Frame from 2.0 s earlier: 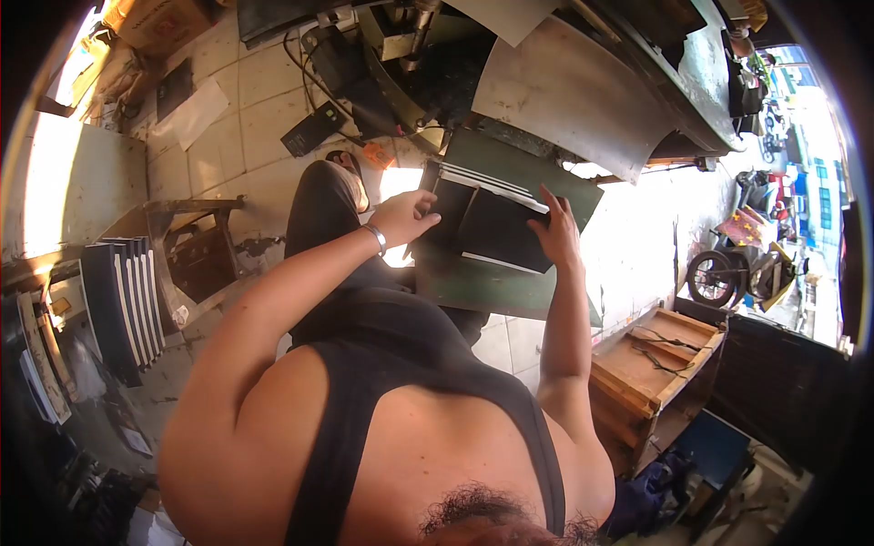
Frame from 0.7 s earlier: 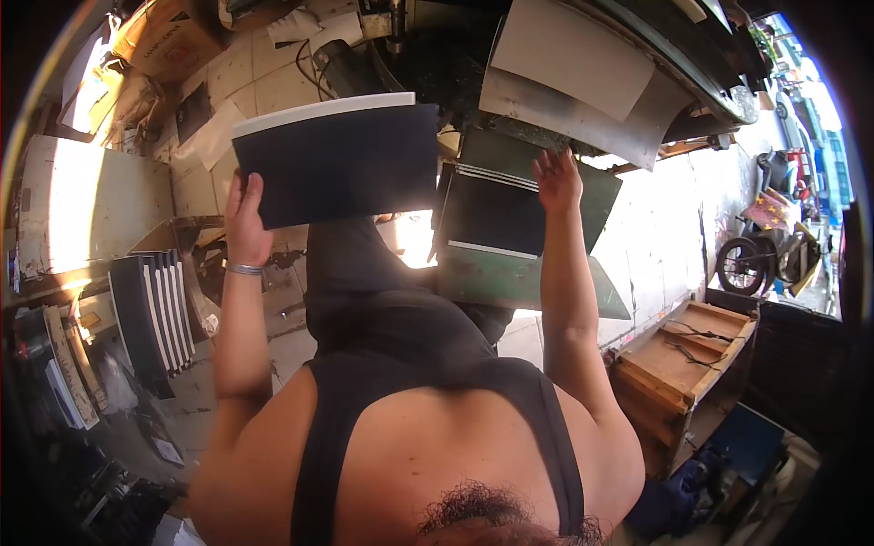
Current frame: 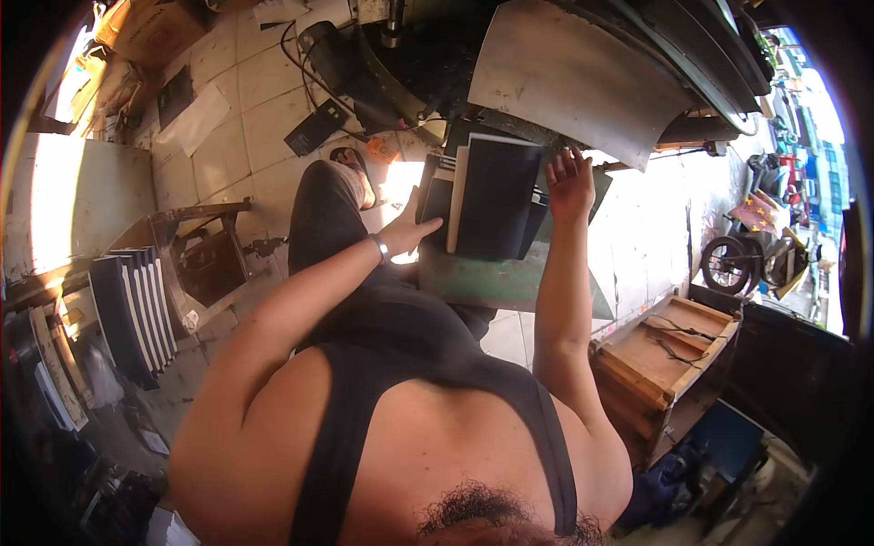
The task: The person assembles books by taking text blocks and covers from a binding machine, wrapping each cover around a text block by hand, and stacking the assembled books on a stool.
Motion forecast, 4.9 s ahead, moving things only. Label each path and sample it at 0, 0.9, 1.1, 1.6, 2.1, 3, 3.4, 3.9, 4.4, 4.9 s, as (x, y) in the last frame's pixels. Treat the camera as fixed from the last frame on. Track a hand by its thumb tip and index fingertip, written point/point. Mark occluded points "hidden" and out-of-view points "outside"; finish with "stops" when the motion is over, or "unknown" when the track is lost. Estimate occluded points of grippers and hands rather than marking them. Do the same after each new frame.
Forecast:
dark-covered book: (494, 197) (493, 227) (476, 217) (480, 216) (470, 213) (486, 219) (482, 217) (435, 273) stops
dark-covered book: hidden hidden hidden hidden hidden hidden hidden hidden (560, 125) (502, 197)
left hand: (442, 221)/(412, 190) (417, 191)/(415, 184) (436, 196)/(427, 183) (432, 193)/(420, 187) (406, 182)/(401, 174) (441, 197)/(425, 189) (432, 195)/(422, 185) (251, 539)/(309, 390) (117, 467)/(108, 397) (434, 260)/(436, 204)
right hand: (588, 159)/(575, 149) (530, 207)/(514, 156) (481, 264)/(456, 226) (467, 269)/(444, 234) (512, 214)/(555, 189) (530, 224)/(549, 218) (524, 223)/(544, 217) (569, 133)/(581, 135) (565, 153)/(568, 147) (534, 237)/(526, 223)

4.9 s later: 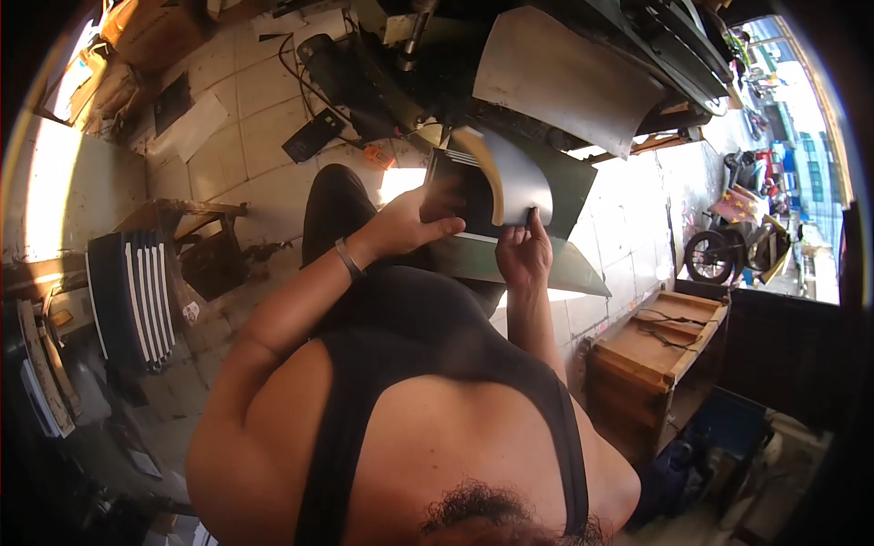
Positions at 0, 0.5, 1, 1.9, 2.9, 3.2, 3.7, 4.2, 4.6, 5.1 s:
stack of dark-covered books: (462, 184) (462, 184) (462, 184) (489, 202) (457, 187) (336, 175) (91, 289) (105, 301) (98, 299) (98, 299)
dark-covered book: (508, 177) (526, 169) (519, 163) (494, 212) (469, 194) (353, 186) (80, 289) hidden hidden hidden
left hand: (457, 223)/(454, 179) (499, 241)/(520, 176) (501, 234)/(511, 170) (455, 209)/(414, 166) (428, 181)/(400, 164) (282, 204)/(272, 156) (55, 354)/(67, 325) (74, 368)/(77, 356) (94, 228)/(72, 220) (344, 261)/(338, 227)
right hand: (539, 211)/(530, 200) (534, 197)/(519, 187) (532, 196)/(520, 183) (523, 224)/(547, 206) (501, 209)/(496, 192) (451, 174)/(423, 131) (77, 220)/(100, 213) (245, 207)/(240, 166) (516, 203)/(532, 176) (511, 185)/(513, 169)

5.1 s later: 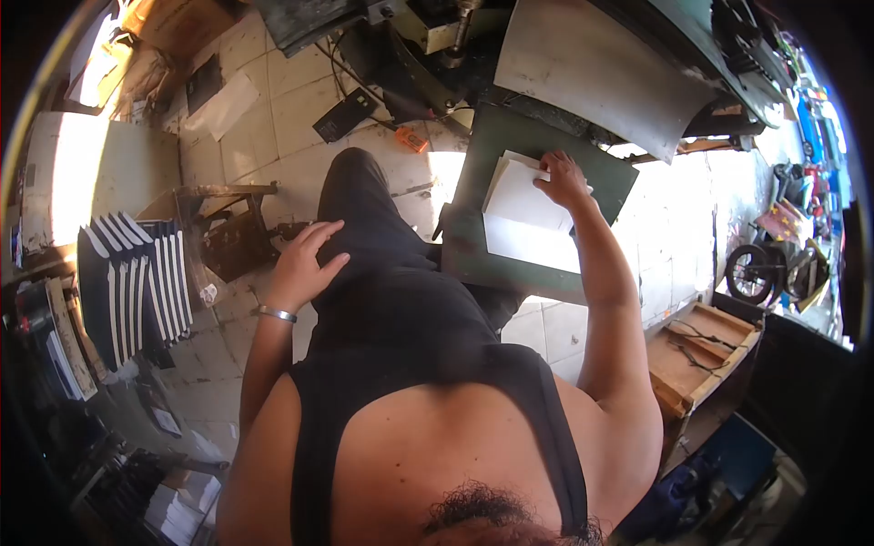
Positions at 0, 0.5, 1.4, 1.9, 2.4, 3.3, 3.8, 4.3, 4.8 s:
book with white pages and loose cover: (530, 212) (530, 212) (523, 210) (528, 189) (523, 210) (523, 210) (532, 206) stops
dark-covered book: hidden hidden hidden hidden hidden (581, 125) (638, 213) (577, 217) (590, 131)
left hand: (345, 259)/(340, 224) (350, 256)/(346, 223) (355, 244)/(347, 215) (357, 239)/(349, 209) (357, 235)/(347, 208) (465, 256)/(473, 220) (497, 236)/(496, 219) (528, 202)/(536, 184) (530, 115)/(540, 94)
right hand: (541, 182)/(543, 163) (532, 187)/(538, 162) (532, 186)/(525, 164) (543, 175)/(536, 151) (567, 110)/(562, 106) (621, 149)/(612, 134) (680, 243)/(680, 231) (621, 292)/(622, 257) (609, 168)/(617, 159)

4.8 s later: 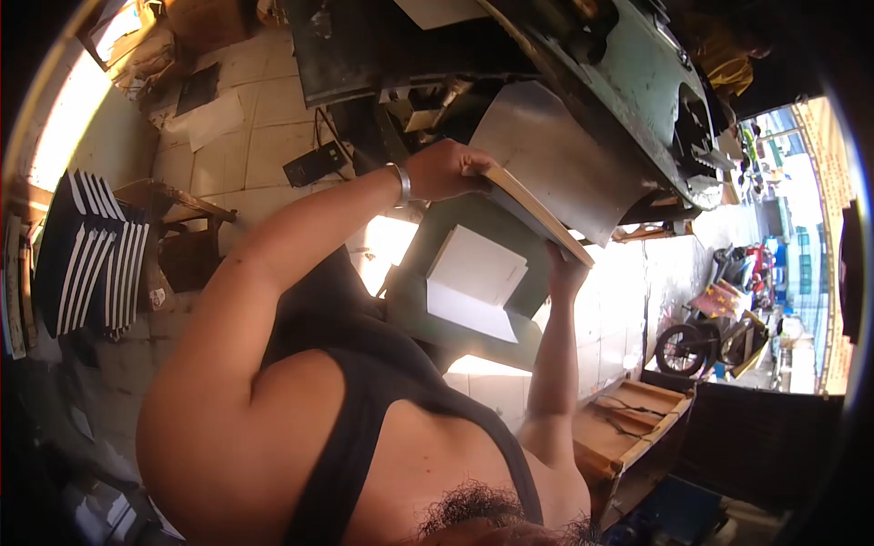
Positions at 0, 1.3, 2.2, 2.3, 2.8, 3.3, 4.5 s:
dark-covered book: (535, 213) (419, 209) (331, 193) (331, 192) (357, 205) (357, 208) (265, 243)
dark-covered book: hidden hidden outside outside (541, 232) (563, 212) (328, 199)
left hand: (488, 193)/(499, 177) (363, 229)/(368, 206) (299, 236)/(298, 222) (300, 233)/(299, 218) (314, 242)/(315, 222) (320, 231)/(318, 214) (253, 243)/(263, 238)
right hand: (547, 247)/(555, 240) (557, 192)/(560, 180) outside outside (532, 239)/(532, 226) (551, 235)/(560, 230) (380, 172)/(362, 149)

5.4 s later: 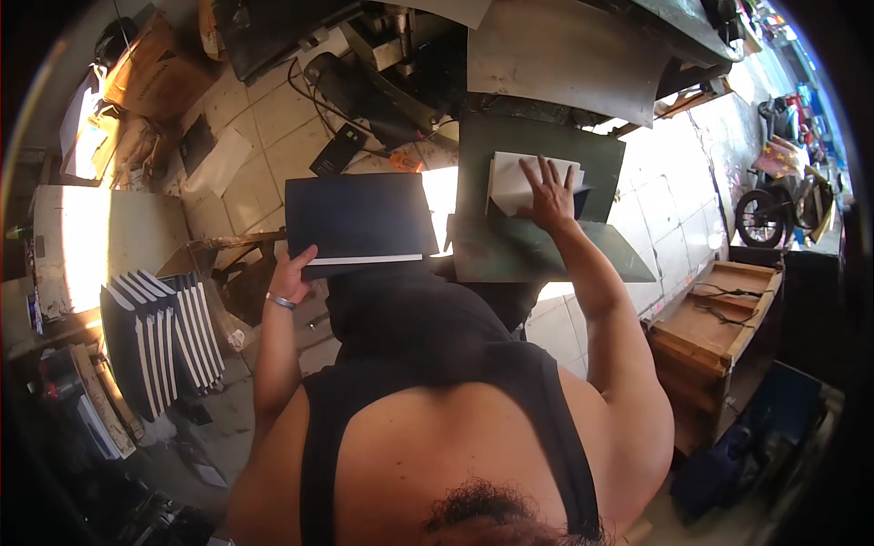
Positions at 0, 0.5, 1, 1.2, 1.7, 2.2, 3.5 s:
book with white pages and loose cover: (530, 187) (589, 189) (615, 140) stops
dark-covered book: (362, 270) (457, 238) (515, 229) (503, 231) hidden hidden hidden
dark-covered book: (359, 218) (486, 190) (531, 192) (518, 192) (483, 187) (496, 187) (495, 191)
dark-covered book: hidden hidden hidden hidden (551, 127) (621, 161) (624, 204)
left hand: (314, 246)/(316, 234) (429, 208)/(435, 189) (491, 212)/(479, 203) (472, 203)/(469, 192) (465, 225)/(429, 169) (461, 164)/(458, 135) (482, 165)/(465, 157)
right hand: (523, 212)/(524, 160) (577, 179)/(591, 182) (566, 198)/(579, 189) (547, 201)/(562, 184) (577, 137)/(557, 121) (652, 181)/(643, 164) (651, 229)/(652, 217)

